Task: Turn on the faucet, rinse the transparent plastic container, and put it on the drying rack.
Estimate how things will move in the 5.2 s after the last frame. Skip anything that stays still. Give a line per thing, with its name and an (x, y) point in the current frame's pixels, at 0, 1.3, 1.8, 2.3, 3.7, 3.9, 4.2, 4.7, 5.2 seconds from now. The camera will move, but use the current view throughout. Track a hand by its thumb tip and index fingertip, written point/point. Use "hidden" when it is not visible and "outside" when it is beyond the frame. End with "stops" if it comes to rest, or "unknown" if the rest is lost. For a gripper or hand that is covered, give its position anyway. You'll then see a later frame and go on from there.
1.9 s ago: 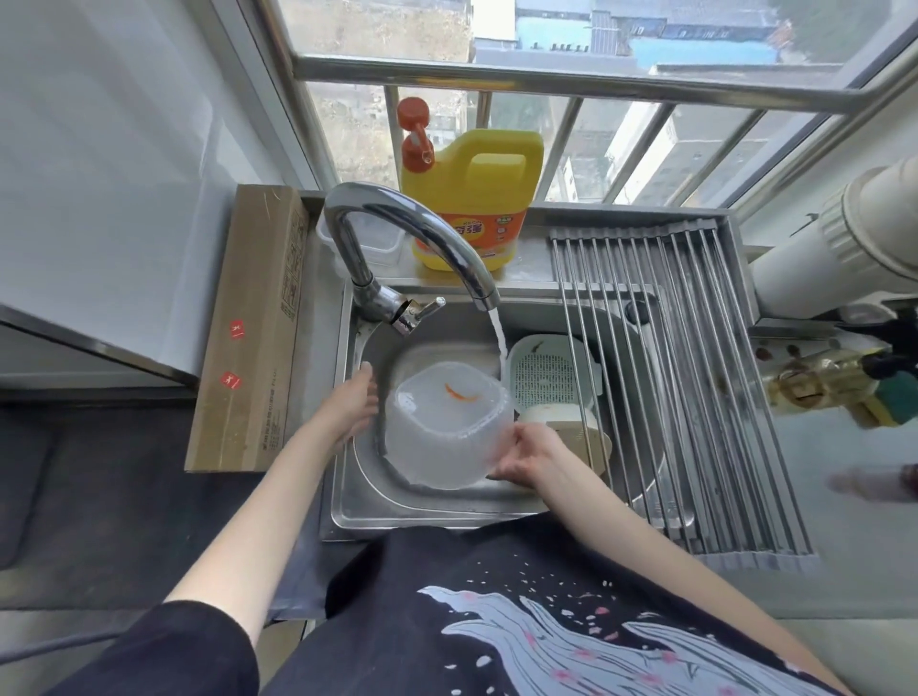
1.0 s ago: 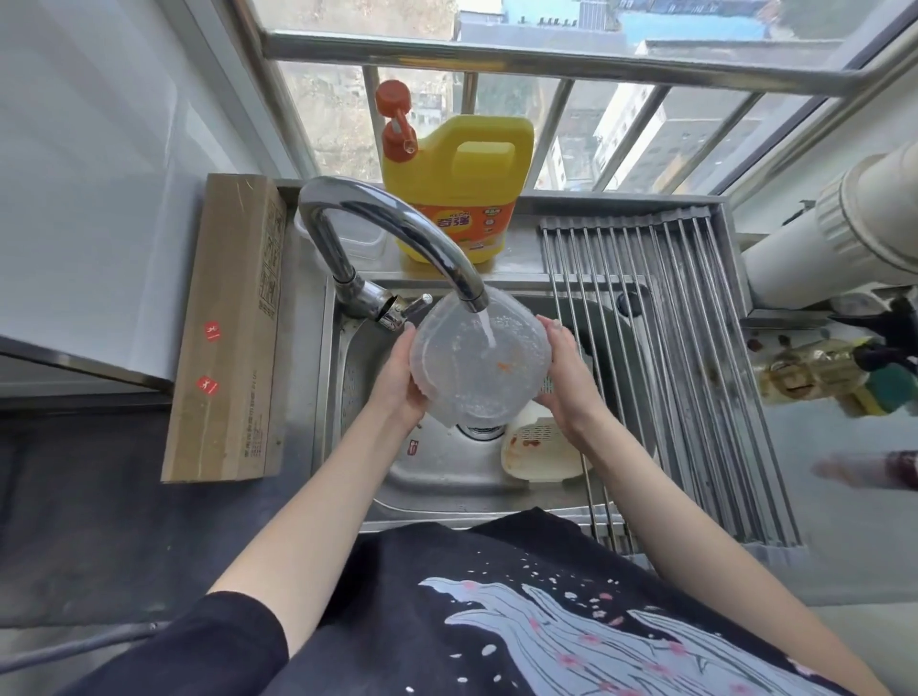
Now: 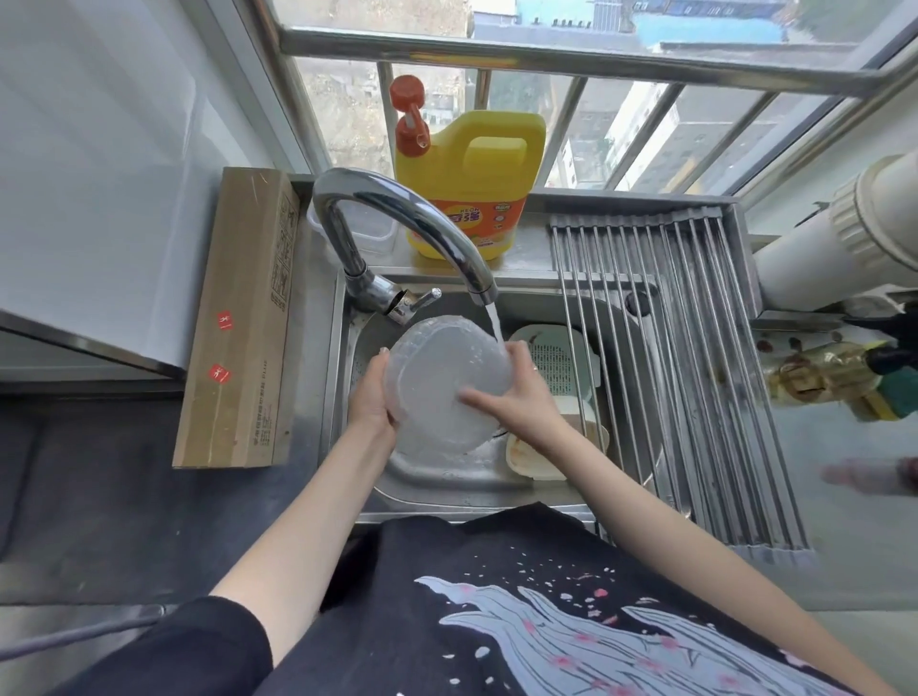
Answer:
transparent plastic container: (446, 385) (468, 353) (498, 355) (493, 342) (483, 370) (456, 418) (438, 385) (448, 420) (408, 409)
left hand: (393, 349)/(406, 359) (416, 316)/(438, 335) (490, 290)/(502, 309) (456, 281)/(481, 293) (413, 344)/(462, 371) (423, 353)/(457, 399) (408, 402)/(399, 368) (421, 485)/(437, 399) (317, 383)/(371, 385)
right hand: (463, 382)/(491, 357) (484, 330)/(507, 294) (524, 303)/(487, 309) (529, 313)/(503, 334) (554, 318)/(510, 342) (455, 419)/(502, 443) (471, 404)/(470, 422) (499, 417)/(470, 425) (476, 377)/(450, 400)

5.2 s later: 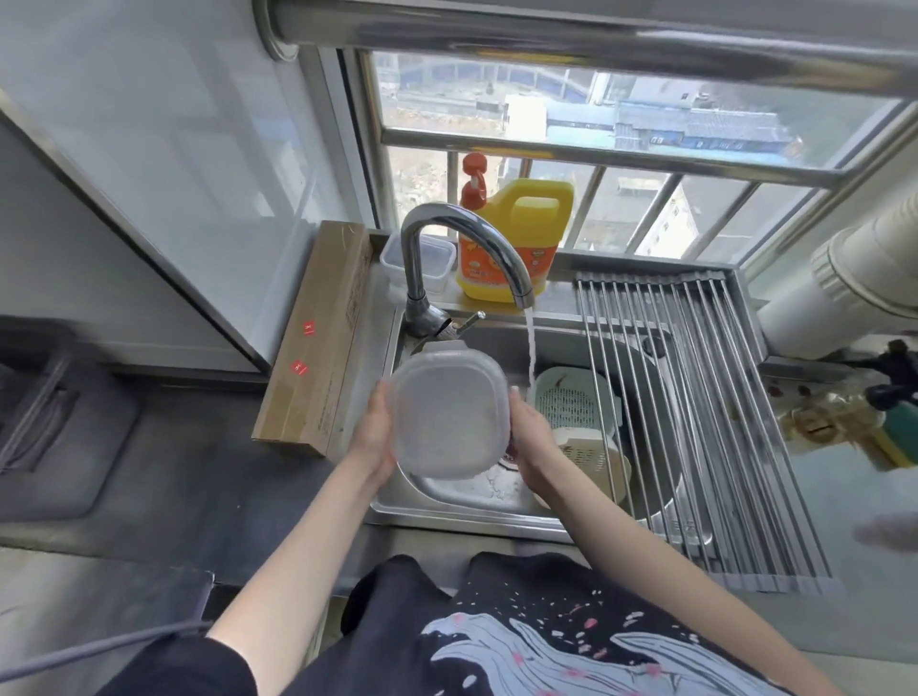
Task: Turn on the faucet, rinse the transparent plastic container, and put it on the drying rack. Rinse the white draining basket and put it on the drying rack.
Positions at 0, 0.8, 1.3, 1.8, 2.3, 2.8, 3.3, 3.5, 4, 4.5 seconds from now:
transparent plastic container: (449, 412) (476, 406) (490, 408) (485, 421) (698, 324) (672, 300) stops
cream-white draining basket: (588, 468) (588, 468) (588, 468) (588, 468) (588, 468) (588, 468) (588, 468) (588, 468) (573, 472) (535, 449)
left hand: (382, 372)/(422, 384) (441, 412)/(443, 373) (458, 373)/(449, 364) (454, 379)/(448, 369) (457, 371)/(461, 369) (459, 370)/(463, 373) (466, 380)/(468, 385) (462, 381)/(463, 385) (442, 389)/(443, 393) (442, 404)/(441, 406)
right hand: (510, 385)/(486, 405) (519, 377)/(512, 391) (517, 388)/(533, 399) (521, 414)/(530, 421) (747, 353)/(706, 349) (686, 335)/(653, 339) (703, 349)/(694, 353) (721, 342)/(718, 334) (573, 441)/(564, 413) (556, 414)/(566, 425)

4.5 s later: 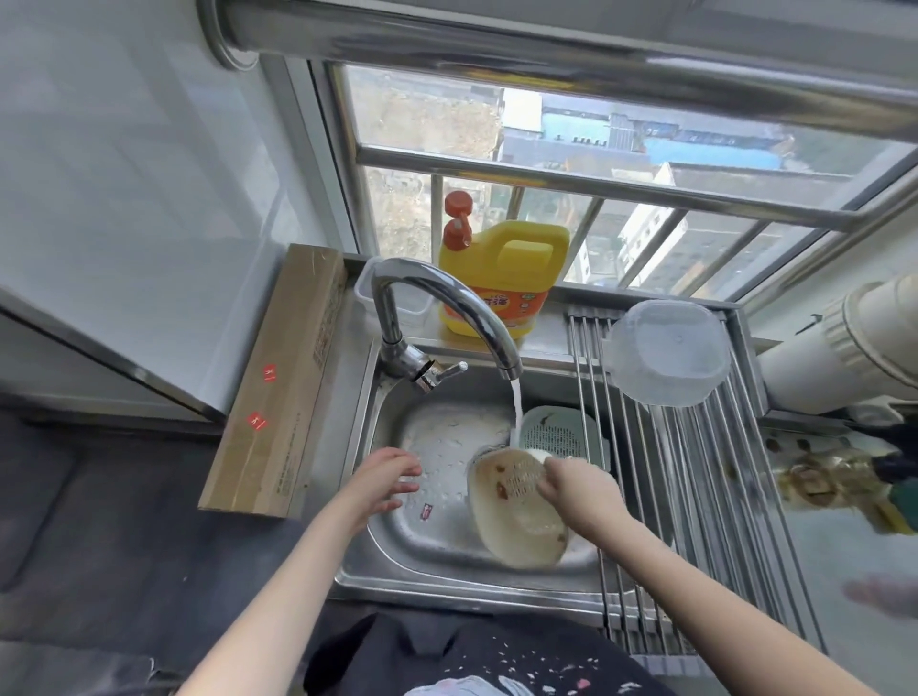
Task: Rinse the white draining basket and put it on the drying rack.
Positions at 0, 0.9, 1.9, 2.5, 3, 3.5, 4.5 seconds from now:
cream-white draining basket: (518, 507) (515, 435) (549, 455) (543, 455) (533, 445) (553, 423) (482, 395)
left hand: (418, 459)/(417, 459) (461, 400)/(442, 419) (488, 454)/(492, 457) (481, 465)/(482, 460) (497, 487)/(509, 490) (517, 400)/(505, 395) (430, 433)/(428, 426)
right hand: (542, 472)/(552, 484) (573, 434)/(558, 448) (608, 398)/(619, 414) (598, 394)/(605, 407) (577, 436)/(578, 428) (565, 371)/(516, 354) (512, 476)/(486, 410)

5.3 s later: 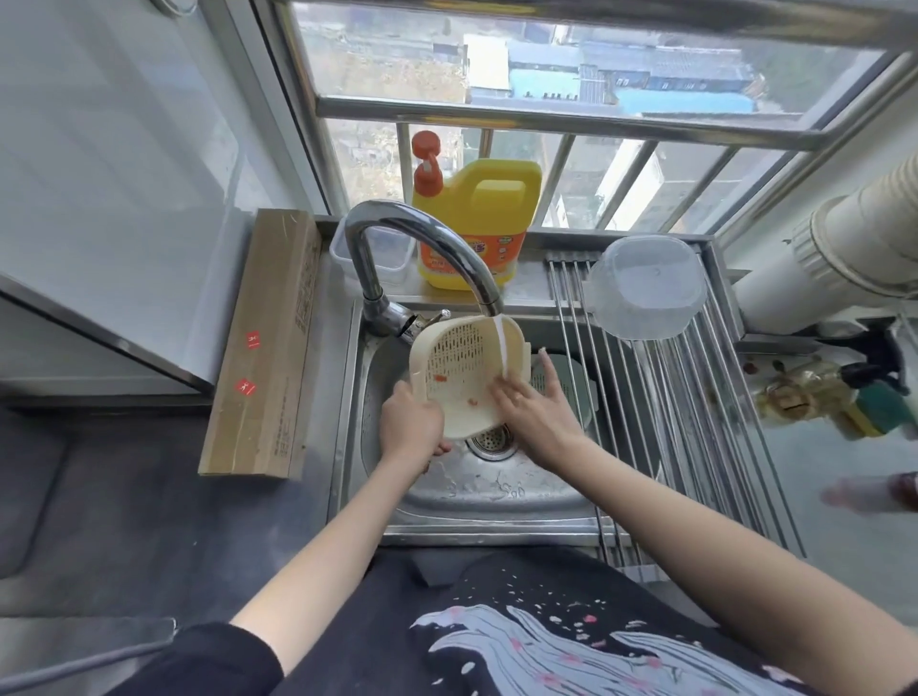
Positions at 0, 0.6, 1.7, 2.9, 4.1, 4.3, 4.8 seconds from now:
cream-white draining basket: (468, 373) (474, 356) (502, 368) (500, 417) (500, 403) (498, 391) (521, 363)
left hand: (421, 405)/(425, 395) (435, 406)/(439, 387) (494, 422)/(495, 423) (450, 443)/(460, 445) (466, 401)/(462, 404) (455, 400)/(457, 391) (481, 407)/(476, 386)
right hand: (517, 416)/(492, 376) (488, 405)/(477, 359) (556, 374)/(552, 366) (516, 405)/(506, 401) (558, 390)/(530, 347) (542, 372)/(543, 319) (496, 444)/(508, 383)

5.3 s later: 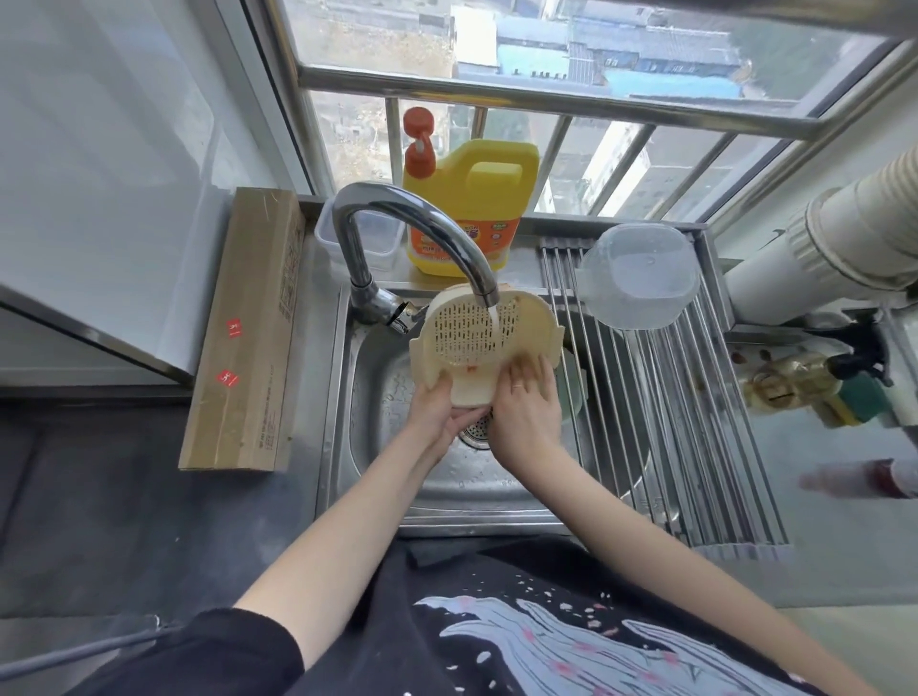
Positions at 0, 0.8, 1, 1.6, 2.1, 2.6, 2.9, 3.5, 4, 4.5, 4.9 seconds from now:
cream-white draining basket: (486, 342) (478, 359) (468, 367) (475, 368) (477, 383) (475, 368) (468, 377) (478, 384) (481, 405) (481, 416) (473, 395)
left hand: (451, 372)/(458, 368) (438, 388)/(434, 388) (429, 409)/(428, 390) (443, 426)/(437, 399) (450, 430)/(449, 411) (446, 419)/(445, 398) (439, 430)/(437, 404) (455, 440)/(464, 421) (452, 445)/(468, 467) (438, 431)/(447, 467) (429, 409)/(435, 428)
right hand: (496, 407)/(508, 353) (534, 418)/(514, 391) (538, 400)/(517, 375) (497, 427)/(485, 377) (491, 417)/(457, 395) (485, 422)/(446, 374) (507, 429)/(484, 397) (545, 393)/(525, 368) (556, 376)/(530, 365) (546, 389)/(506, 373) (503, 394)/(490, 377)

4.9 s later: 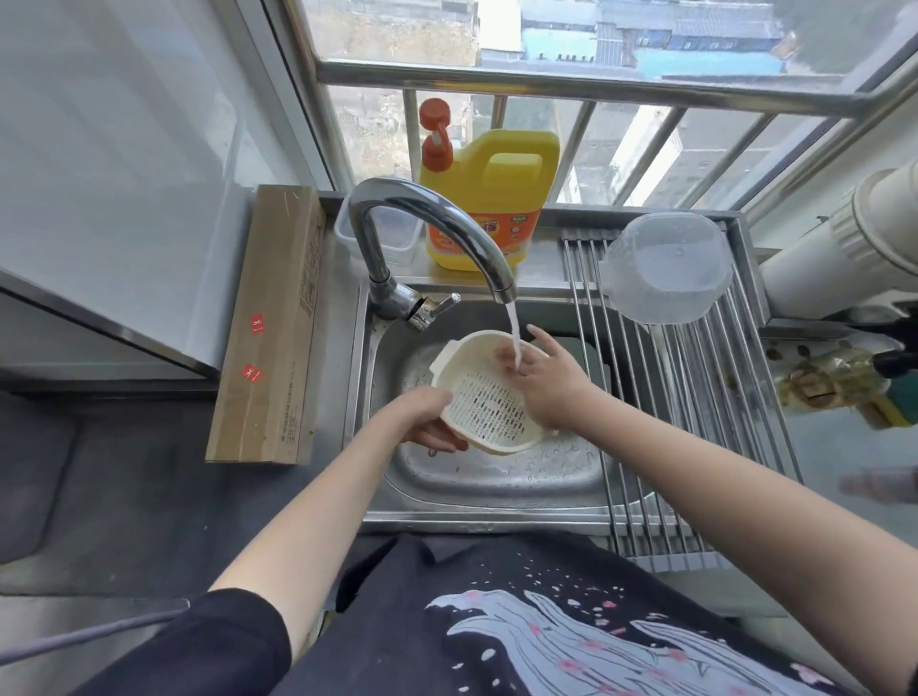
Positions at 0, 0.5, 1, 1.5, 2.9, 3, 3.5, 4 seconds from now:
cream-white draining basket: (492, 392) (512, 367) (512, 357) (522, 330) (514, 409) (513, 398) (512, 354) (516, 386)
left hand: (447, 406)/(453, 424) (486, 410)/(487, 413) (476, 379)/(465, 377) (507, 387)/(499, 373) (471, 430)/(470, 438) (466, 423)/(467, 431) (454, 369)/(449, 395) (434, 371)/(447, 392)
right hand: (522, 390)/(510, 373) (539, 423)/(526, 412) (557, 405)/(535, 356) (519, 403)/(511, 387) (497, 347)/(488, 348) (484, 331)/(479, 347) (553, 369)/(538, 358) (559, 404)/(543, 396)

